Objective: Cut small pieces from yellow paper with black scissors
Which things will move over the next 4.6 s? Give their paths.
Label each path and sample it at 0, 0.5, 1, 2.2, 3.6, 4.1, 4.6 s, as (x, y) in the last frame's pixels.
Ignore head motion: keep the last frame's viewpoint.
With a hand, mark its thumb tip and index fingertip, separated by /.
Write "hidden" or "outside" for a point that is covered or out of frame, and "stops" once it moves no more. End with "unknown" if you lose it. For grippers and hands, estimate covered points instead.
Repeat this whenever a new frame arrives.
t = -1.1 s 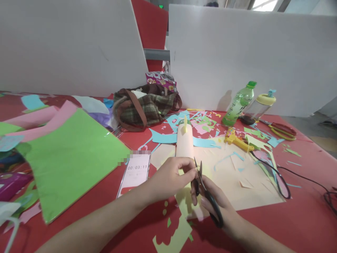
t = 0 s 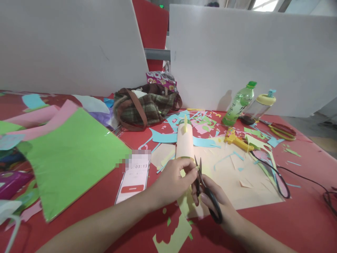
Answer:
black scissors: (204, 188) (203, 188) (201, 188) (199, 188) (212, 183) (215, 180) (217, 179)
small yellow paper piece: (197, 169) (197, 168) (196, 169) (190, 167) (198, 188) (198, 181) (203, 182)
left hand: (196, 170)/(195, 181) (195, 170)/(194, 180) (194, 171)/(195, 181) (186, 173)/(183, 181) (191, 190)/(189, 199) (194, 181)/(194, 190) (200, 183)/(198, 191)
right hand: (201, 193)/(193, 186) (201, 194)/(195, 191) (199, 194)/(191, 183) (191, 193)/(188, 184) (197, 189)/(202, 173) (200, 185)/(205, 170) (202, 182)/(207, 169)

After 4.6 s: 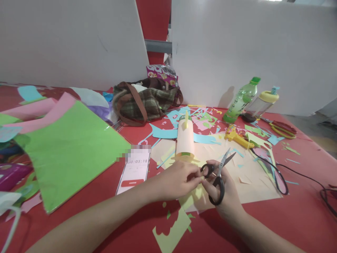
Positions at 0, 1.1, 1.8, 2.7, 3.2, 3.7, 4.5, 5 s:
black scissors: (217, 174) (218, 176) (218, 174) (204, 182) (204, 183) (204, 182) (202, 182) (201, 183)
small yellow paper piece: (203, 177) (201, 180) (204, 177) (196, 163) (198, 164) (198, 163) (197, 163) (195, 164)
left hand: (200, 178)/(198, 186) (195, 185)/(196, 190) (202, 179)/(198, 187) (194, 165)/(194, 173) (194, 165)/(195, 174) (195, 165)/(196, 174) (193, 165)/(194, 174) (192, 166)/(194, 174)
right hand: (202, 177)/(208, 164) (203, 178)/(208, 165) (203, 177)/(208, 163) (207, 189)/(194, 171) (207, 189)/(193, 170) (205, 188)/(193, 172) (204, 190)/(191, 174) (202, 191)/(189, 176)

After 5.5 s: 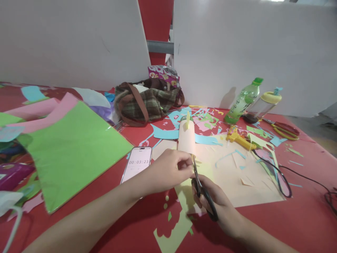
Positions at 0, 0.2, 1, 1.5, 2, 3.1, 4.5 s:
black scissors: (201, 187) (200, 187) (213, 179) (214, 180) (222, 175) (204, 183) (206, 185)
small yellow paper piece: (193, 167) (192, 166) (199, 188) (200, 184) (206, 178) (199, 163) (200, 165)
left hand: (192, 170)/(187, 176) (191, 170)/(185, 176) (191, 191)/(190, 197) (194, 189)/(193, 195) (204, 178)/(203, 189) (197, 164)/(196, 175) (200, 166)/(198, 177)
right hand: (202, 195)/(190, 180) (199, 195)/(189, 179) (200, 189)/(202, 170) (200, 185)/(205, 169) (206, 176)/(212, 164) (205, 190)/(192, 174) (207, 190)/(196, 186)

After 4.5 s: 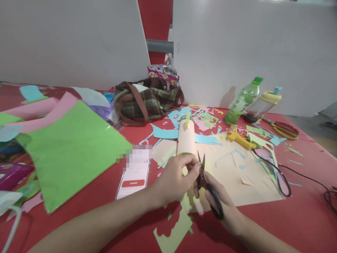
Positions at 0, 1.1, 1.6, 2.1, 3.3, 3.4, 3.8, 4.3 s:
black scissors: (206, 184) (202, 187) (212, 178) (209, 182) (206, 184) stops
small yellow paper piece: (200, 164) (194, 164) (196, 175) hidden (197, 164) (198, 165) stops
left hand: (199, 165)/(198, 177) (190, 168)/(187, 177) (192, 177)/(188, 187) (193, 191)/(191, 202) (195, 164)/(196, 174) (196, 165)/(195, 175) stops
right hand: (207, 189)/(196, 185) (201, 195)/(189, 177) (204, 184)/(203, 166) (195, 192)/(198, 172) (205, 191)/(193, 170) (204, 191)/(193, 171) (204, 191)/(194, 172) (202, 190)/(193, 172)

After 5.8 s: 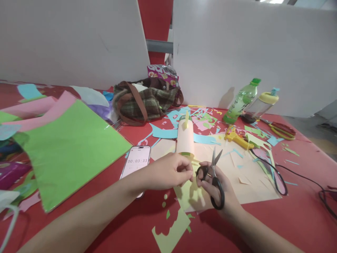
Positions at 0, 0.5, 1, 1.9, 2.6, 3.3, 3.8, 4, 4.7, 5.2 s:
black scissors: (213, 178) (215, 177) (210, 177) (201, 185) (202, 185) (204, 181) (188, 221) (186, 221) (196, 207) (209, 181)
small yellow paper piece: (193, 174) (195, 180) (195, 182) hidden hidden hidden hidden hidden (163, 191) hidden
yellow paper scrap with scalloped edge: (174, 231) (174, 231) (174, 231) (174, 231) (174, 231) (174, 231) (170, 238) (170, 236) (180, 203) (189, 179)
left hand: (193, 175)/(188, 185) (195, 181)/(191, 189) (194, 182)/(191, 193) (165, 191)/(160, 198) (167, 189)/(165, 196) (168, 186)/(163, 196) (163, 189)/(166, 197) (164, 190)/(166, 198) (166, 171)/(170, 176) (173, 172)/(174, 173)
right hand: (202, 181)/(202, 167) (201, 179)/(205, 165) (197, 182)/(202, 167) (191, 191)/(192, 176) (193, 191)/(192, 177) (195, 184)/(196, 169) (194, 221)/(177, 217) (193, 221)/(175, 218) (195, 207)/(188, 204) (195, 183)/(201, 170)

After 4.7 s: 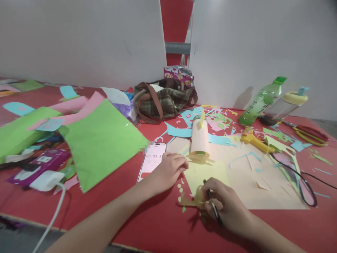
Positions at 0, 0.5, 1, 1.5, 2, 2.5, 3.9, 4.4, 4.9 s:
black scissors: (213, 204) (225, 181) (222, 189) (222, 191) (221, 186) (219, 190) (222, 186) stops
yellow paper scrap with scalloped edge: (195, 199) (204, 177) (202, 182) (202, 183) (205, 197) (206, 201) stops
left hand: (183, 167)/(186, 172) (190, 168)/(190, 169) (193, 174)/(191, 168) (194, 174)/(190, 165) (200, 189)/(199, 171) (205, 194)/(201, 177) (207, 187)/(204, 195) stops
right hand: (211, 204)/(204, 200) (211, 181)/(217, 169) (208, 190)/(213, 175) (207, 190)/(211, 176) (207, 190)/(211, 176) (205, 195)/(209, 180) (208, 187)/(214, 174) stops

